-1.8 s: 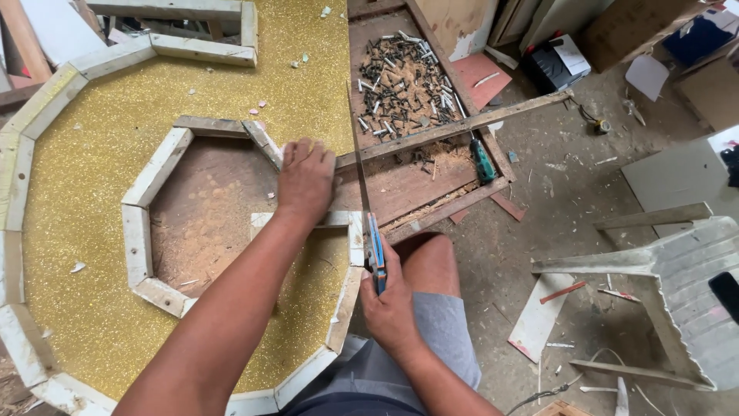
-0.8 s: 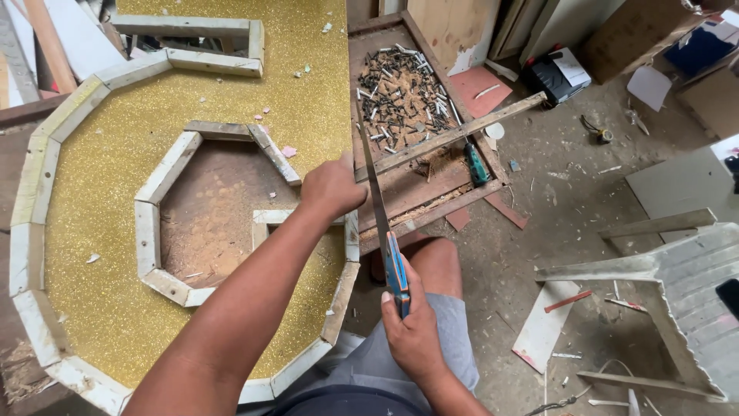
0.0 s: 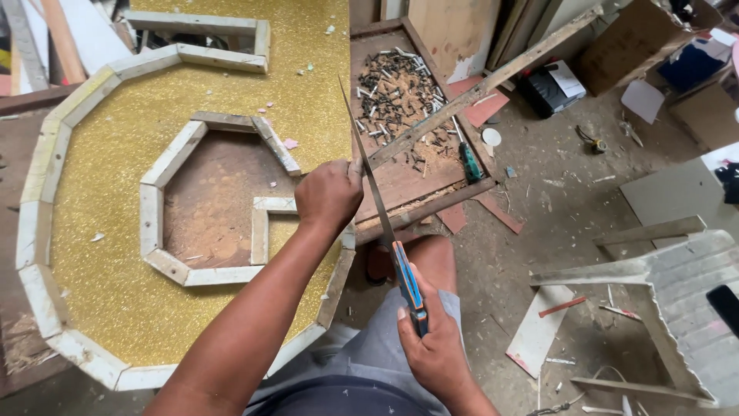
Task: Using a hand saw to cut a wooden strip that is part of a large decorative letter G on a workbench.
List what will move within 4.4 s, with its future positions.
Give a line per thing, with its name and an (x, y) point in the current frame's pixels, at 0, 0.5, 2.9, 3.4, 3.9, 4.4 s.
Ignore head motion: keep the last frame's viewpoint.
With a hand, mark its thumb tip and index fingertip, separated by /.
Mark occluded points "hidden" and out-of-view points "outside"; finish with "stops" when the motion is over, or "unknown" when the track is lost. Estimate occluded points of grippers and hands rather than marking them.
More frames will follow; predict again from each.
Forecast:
hand saw with blue handle: (382, 217) (345, 210) (305, 240) (306, 242) (313, 241) (324, 242)
long wooden strip: (462, 104) (419, 101) (329, 175) (329, 175) (329, 175) (340, 166)
left hand: (358, 161)/(346, 189) (330, 166)/(321, 191) unknown
right hand: (402, 311)/(411, 269) (370, 296)/(376, 250) (348, 317)/(345, 278) (350, 318)/(345, 279) (353, 318)/(353, 279) (370, 320)/(368, 282)

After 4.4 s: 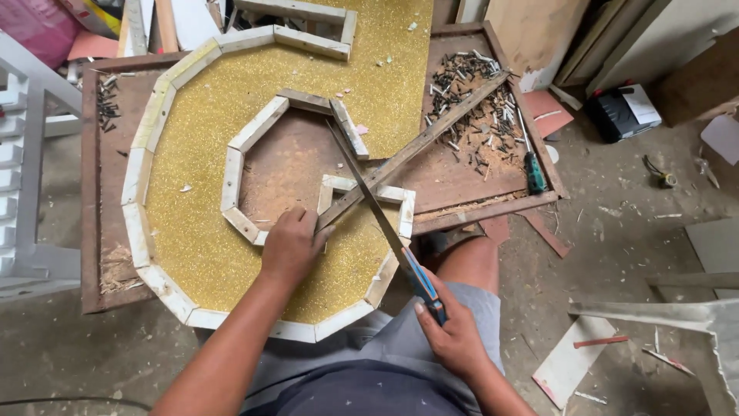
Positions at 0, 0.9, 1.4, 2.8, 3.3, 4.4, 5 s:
hand saw with blue handle: (385, 224) (377, 211) (379, 210) (418, 216) (417, 220) (434, 266) (432, 263)
long wooden strip: (406, 156) (417, 140) (422, 140) (465, 147) (471, 143) (478, 145) (477, 144)
left hand: (335, 228)/(313, 230) (353, 210)/(338, 201) (365, 198)/(346, 215) (404, 203)/(391, 219) (400, 196)/(386, 227) (402, 201)/(392, 230) (403, 200)/(392, 231)
right hand: (419, 306)/(421, 270) (403, 292)/(408, 256) (403, 290)/(410, 256) (436, 300)/(446, 263) (443, 300)/(447, 266) (465, 350)/(467, 310) (466, 352)/(465, 311)

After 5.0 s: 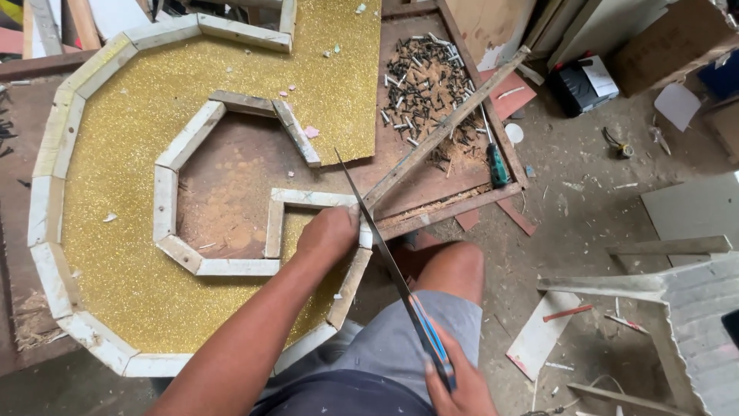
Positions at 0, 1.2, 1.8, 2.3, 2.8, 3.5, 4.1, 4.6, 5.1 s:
hand saw with blue handle: (394, 272) (361, 198) (357, 189) (403, 286) (377, 236) (373, 225) (359, 195) (378, 236) (399, 282)
left hand: (358, 205)/(350, 239) (360, 207)/(353, 225) (356, 203)/(349, 225) (360, 207)/(351, 240) (358, 202)/(349, 230) (357, 204)/(349, 234) (357, 206)/(349, 224) (359, 206)/(351, 235) (356, 203)/(349, 230)
right hand: (431, 364)/(430, 319) (386, 266)/(386, 227) (382, 258)/(382, 225) (438, 370)/(435, 330) (409, 320)/(408, 281) (401, 302)/(400, 265) (383, 265)/(383, 227) (409, 319)/(410, 282) (437, 371)/(430, 333)

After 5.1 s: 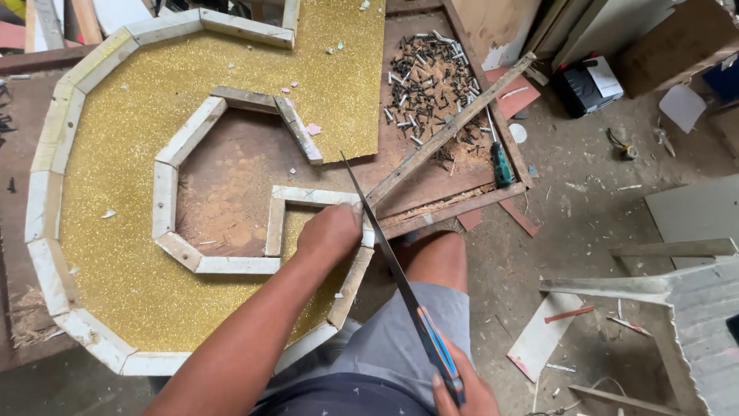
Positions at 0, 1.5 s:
right hand: (440, 374)/(433, 336) (448, 393)/(445, 347)

